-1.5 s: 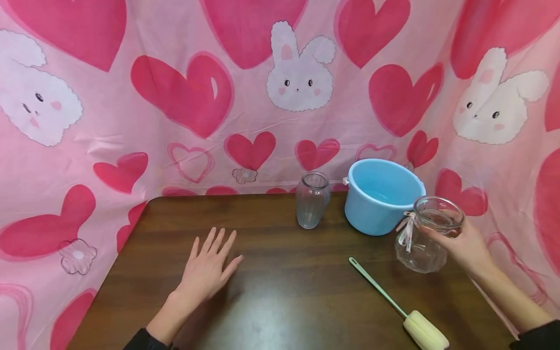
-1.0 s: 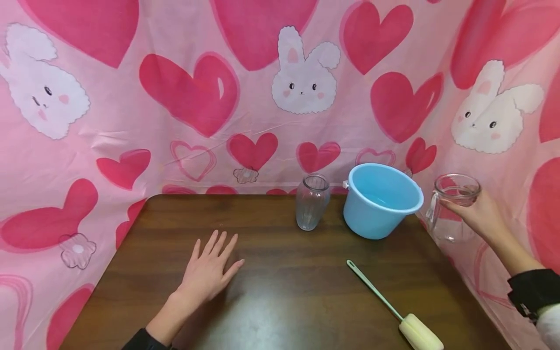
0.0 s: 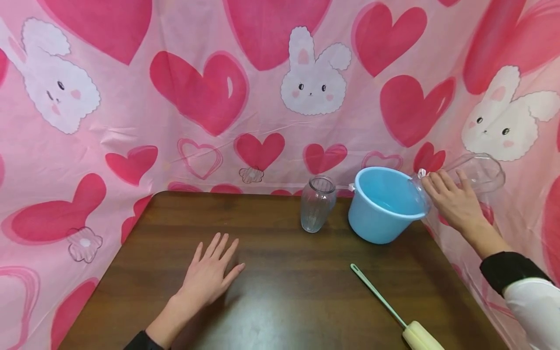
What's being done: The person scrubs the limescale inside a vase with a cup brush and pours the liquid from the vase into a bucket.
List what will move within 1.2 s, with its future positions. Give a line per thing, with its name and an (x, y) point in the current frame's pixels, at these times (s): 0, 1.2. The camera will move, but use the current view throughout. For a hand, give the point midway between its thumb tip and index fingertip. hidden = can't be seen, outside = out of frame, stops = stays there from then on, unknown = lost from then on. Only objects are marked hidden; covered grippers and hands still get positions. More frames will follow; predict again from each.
clear glass vase with ribbon: (464, 179) (403, 241)
right hand: (434, 195) (404, 229)

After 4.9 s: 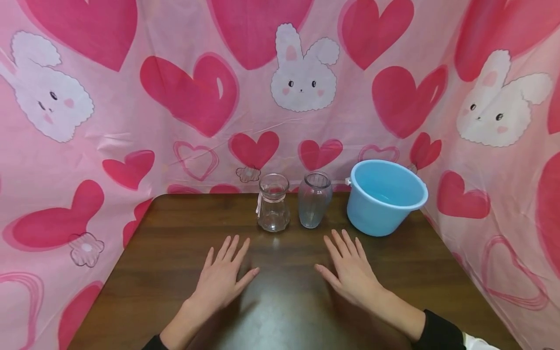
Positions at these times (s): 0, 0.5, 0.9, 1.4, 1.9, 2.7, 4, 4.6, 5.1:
ribbed gray glass vase: (314, 200) (314, 200) (314, 200) (314, 200) (316, 200) (303, 228) (291, 259) stops
left hand: (249, 256) (253, 256) (280, 234) (307, 198) (313, 187) (302, 215) (289, 251) (287, 251) (266, 235)
right hand: (317, 254) (321, 255) (331, 256) (340, 258) (343, 258) (344, 259) (354, 262) (366, 282) (368, 281)

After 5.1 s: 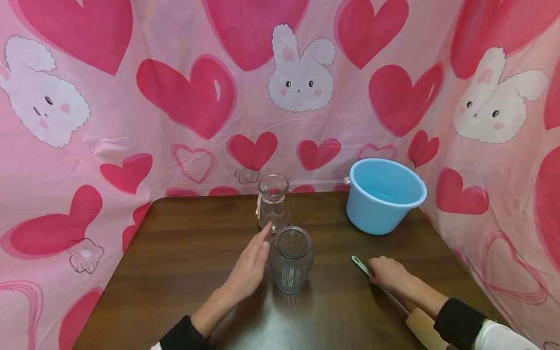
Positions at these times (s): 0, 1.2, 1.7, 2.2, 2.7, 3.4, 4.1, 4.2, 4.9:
green-handled sponge cup brush: (401, 306) (342, 197) (303, 205) (298, 240) (300, 246) (300, 252) stops
left hand: (267, 236) (244, 247) stops
right hand: (369, 280) (337, 179) (294, 189) (295, 226) (299, 234) (304, 238) (340, 238) stops

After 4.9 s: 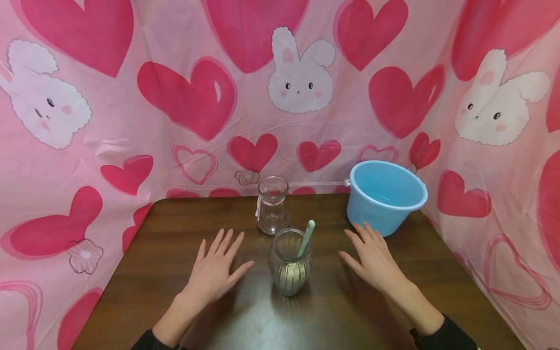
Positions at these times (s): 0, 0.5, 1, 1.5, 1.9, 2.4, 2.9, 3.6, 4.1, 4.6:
green-handled sponge cup brush: (299, 256) (299, 256) (299, 256) (299, 254) (295, 254) (301, 231) (298, 233) (294, 234) (294, 234) (292, 238)
right hand: (341, 243) (339, 240) (323, 229) (298, 235) (292, 238) (309, 206) (303, 216) (292, 223) (291, 221) (288, 227)

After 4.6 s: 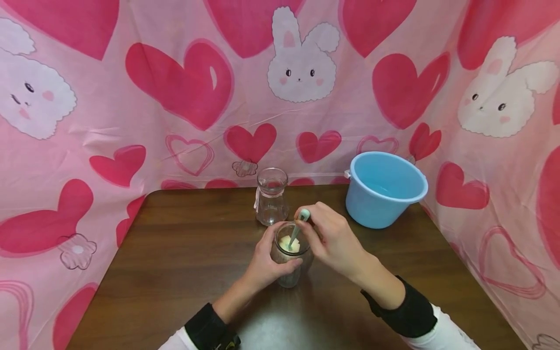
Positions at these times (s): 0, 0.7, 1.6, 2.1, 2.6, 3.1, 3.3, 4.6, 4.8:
green-handled sponge cup brush: (295, 234) (300, 229) (300, 232) (302, 231) (303, 230) (303, 234) (304, 233) (308, 236) (304, 241)
right hand: (292, 224) (297, 219) (293, 223) (296, 219) (297, 217) (298, 221) (298, 220) (306, 216) (301, 219)

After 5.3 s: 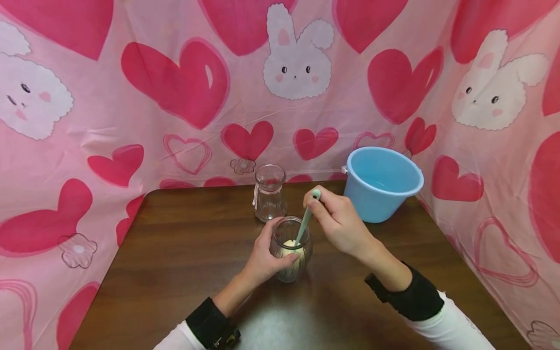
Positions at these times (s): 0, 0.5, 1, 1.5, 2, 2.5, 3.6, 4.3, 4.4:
green-handled sponge cup brush: (302, 230) (302, 225) (296, 230) (294, 230) (292, 228) (295, 221) (298, 222) (298, 227) (295, 233)
right hand: (302, 208) (305, 202) (300, 209) (298, 209) (293, 212) (295, 211) (293, 210) (294, 214) (291, 219)

